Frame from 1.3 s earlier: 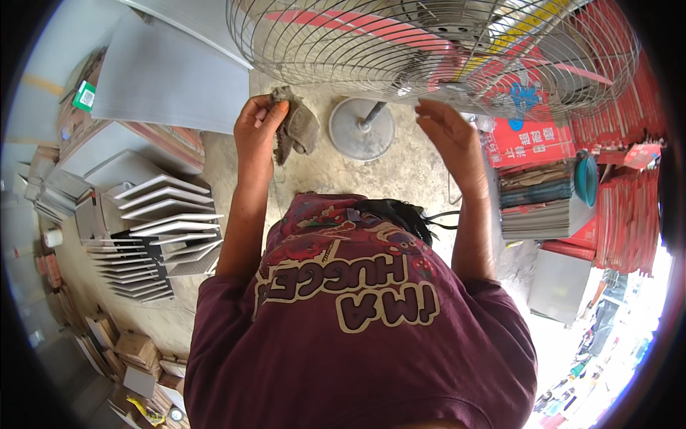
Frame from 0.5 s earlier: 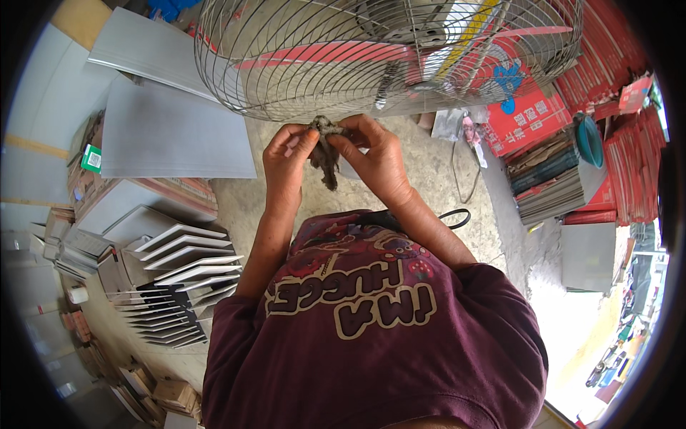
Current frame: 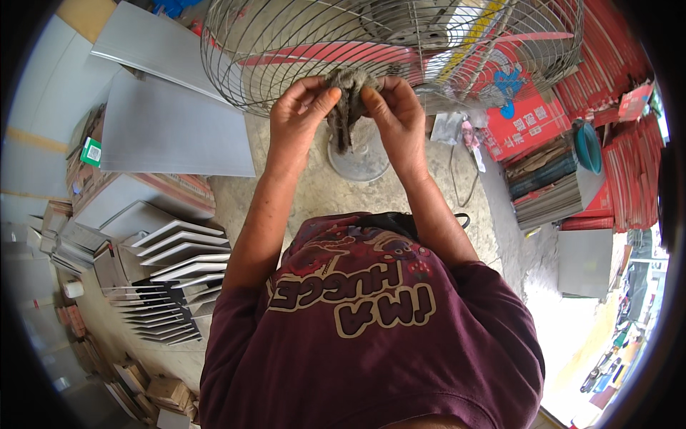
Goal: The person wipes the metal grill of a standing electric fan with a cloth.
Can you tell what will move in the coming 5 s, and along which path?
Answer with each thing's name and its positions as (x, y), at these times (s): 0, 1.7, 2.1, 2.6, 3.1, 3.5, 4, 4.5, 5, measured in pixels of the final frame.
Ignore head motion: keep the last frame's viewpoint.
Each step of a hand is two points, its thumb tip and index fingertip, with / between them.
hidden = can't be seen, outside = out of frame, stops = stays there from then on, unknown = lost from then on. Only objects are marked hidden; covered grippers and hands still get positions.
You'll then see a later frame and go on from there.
grey-brown cleaning cloth: (347, 101) (311, 187) (302, 181) (302, 180) (306, 176) (303, 172) (303, 163) (303, 164) (84, 261)
left hand: (334, 91)/(331, 82) (300, 175)/(299, 170) (292, 173)/(291, 168) (292, 171)/(291, 167) (294, 167)/(293, 163) (293, 164)/(292, 160) (289, 150)/(289, 147) (297, 161)/(297, 154) (263, 212)/(268, 212)
right hand: (366, 93)/(371, 83) outside/(299, 415) outside/(289, 427) outside/(321, 416) (347, 428)/(297, 427) (350, 420)/(298, 417) (355, 391)/(310, 385) (304, 181)/(307, 156) (203, 296)/(175, 283)

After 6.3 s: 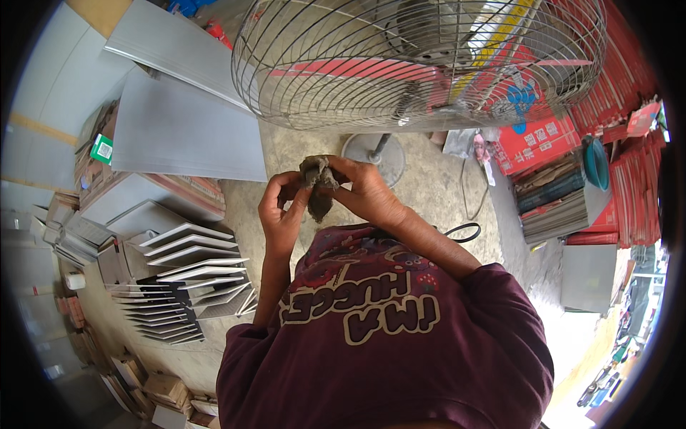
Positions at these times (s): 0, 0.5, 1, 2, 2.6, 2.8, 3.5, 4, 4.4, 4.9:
grey-brown cleaning cloth: (318, 187) (325, 190) (329, 189) (381, 135) (372, 148) (377, 138) (369, 150) (364, 146) (358, 151) (357, 145)
left hand: (307, 188)/(297, 175) (311, 180)/(312, 170) (313, 173)/(311, 164) (349, 105)/(346, 97) (324, 115)/(321, 109) (343, 99)/(339, 90) (313, 112)/(306, 110) (307, 109)/(301, 110) (302, 123)/(295, 125) (297, 108)/(287, 109)
right hand: (326, 190)/(321, 162) (338, 193)/(333, 170) (346, 189)/(340, 151) (417, 151)/(413, 142) (413, 155)/(408, 144) (413, 155)/(408, 143) (409, 153)/(405, 144) (407, 151)/(403, 140) stops

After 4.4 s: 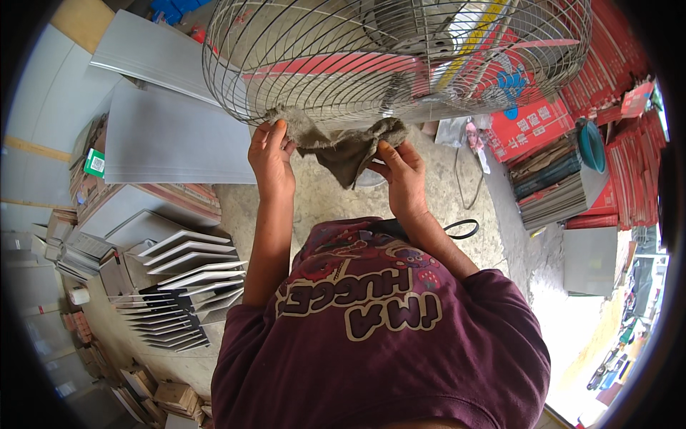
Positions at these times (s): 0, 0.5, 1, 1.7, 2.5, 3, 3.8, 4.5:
grey-brown cleaning cloth: (339, 147) (336, 141) (329, 147) (330, 143) (326, 134) (326, 149) (321, 135) (324, 151)
left hand: (281, 123)/(274, 125) (272, 108)/(264, 111) (259, 130)/(256, 126) (272, 111)/(264, 114) (271, 90)/(265, 88) (264, 114)/(260, 122) (262, 93)/(257, 90) (261, 122)/(257, 126)

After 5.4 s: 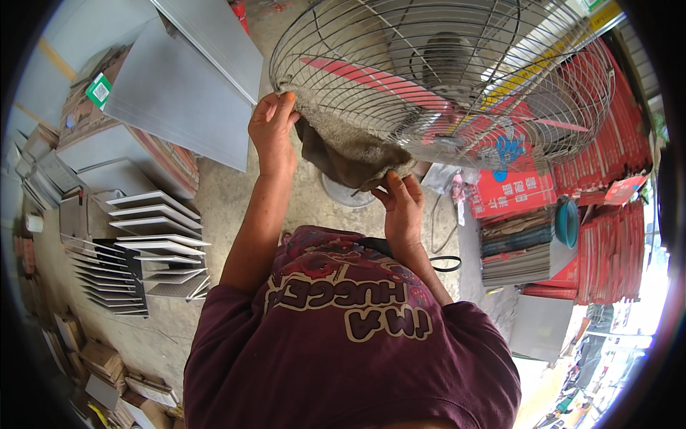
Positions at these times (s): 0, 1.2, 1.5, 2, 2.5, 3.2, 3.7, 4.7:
grey-brown cleaning cloth: (345, 148) (338, 140) (335, 153) (337, 134) (333, 146) (331, 130) stops
left hand: (289, 95)/(285, 99) (298, 81)/(290, 80) (287, 101)/(280, 101) (298, 64)/(289, 62) (284, 87)/(277, 87) (295, 51)/(285, 50) (283, 72)/(274, 72) (306, 39)/(297, 34)
right hand: (395, 174)/(391, 169) (391, 175)/(388, 164) (382, 178)/(378, 169) (387, 178)/(384, 166) (384, 179)/(381, 167) (383, 177)/(381, 164) (383, 176)/(381, 164) (375, 173)/(371, 165)

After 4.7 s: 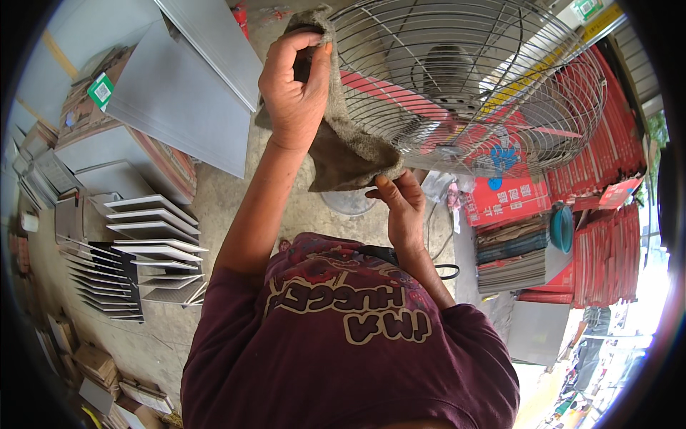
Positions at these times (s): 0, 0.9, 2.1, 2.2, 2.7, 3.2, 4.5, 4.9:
grey-brown cleaning cloth: (343, 142) (326, 156) (331, 150) (331, 151) (344, 139) (335, 150) (331, 150) (324, 163)
left hand: (324, 49)/(316, 44) (277, 103)/(272, 102) (282, 101)/(276, 100) (282, 101)/(276, 100) (330, 61)/(318, 54) (285, 102)/(277, 99) (277, 86)/(274, 83) (276, 109)/(273, 108)
right hand: (383, 179)/(379, 171) (370, 181)/(365, 174) (376, 179)/(372, 171) (376, 179)/(372, 171) (381, 174)/(377, 168) (377, 178)/(374, 172) (375, 183)/(371, 176) (366, 183)/(362, 176)

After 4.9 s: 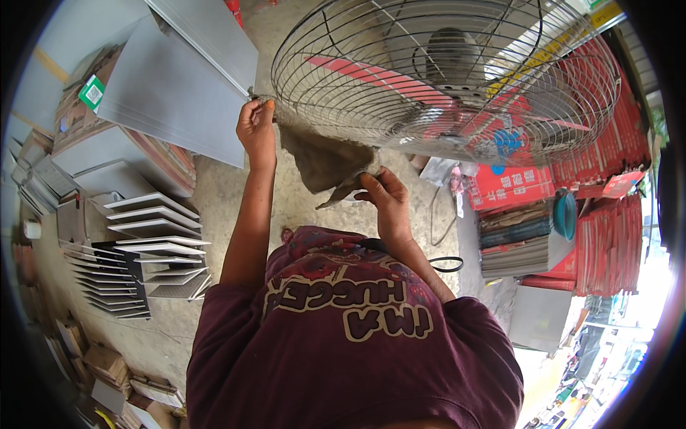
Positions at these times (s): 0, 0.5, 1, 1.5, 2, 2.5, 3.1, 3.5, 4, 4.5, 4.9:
grey-brown cleaning cloth: (324, 158) (350, 145) (347, 144) (345, 149) (353, 153) (352, 150) (361, 151) (362, 155) (364, 153) (374, 151) (367, 159)
left hand: (270, 101)/(267, 101) (327, 83)/(315, 77) (303, 98)/(296, 96) (288, 106)/(280, 109) (301, 95)/(291, 91) (303, 106)/(297, 105) (323, 100)/(315, 97) (331, 111)/(328, 109) (318, 115)/(311, 111) (326, 111)/(318, 111) (314, 120)/(307, 118)
right hand: (368, 178)/(363, 170) (389, 175)/(383, 167) (393, 176)/(387, 171) (390, 179)/(384, 174) (393, 180)/(387, 176) (398, 185)/(390, 180) (398, 182)/(391, 178) (398, 179)/(392, 174) (407, 178)/(399, 173) (415, 181)/(406, 179) (410, 182)/(402, 180)

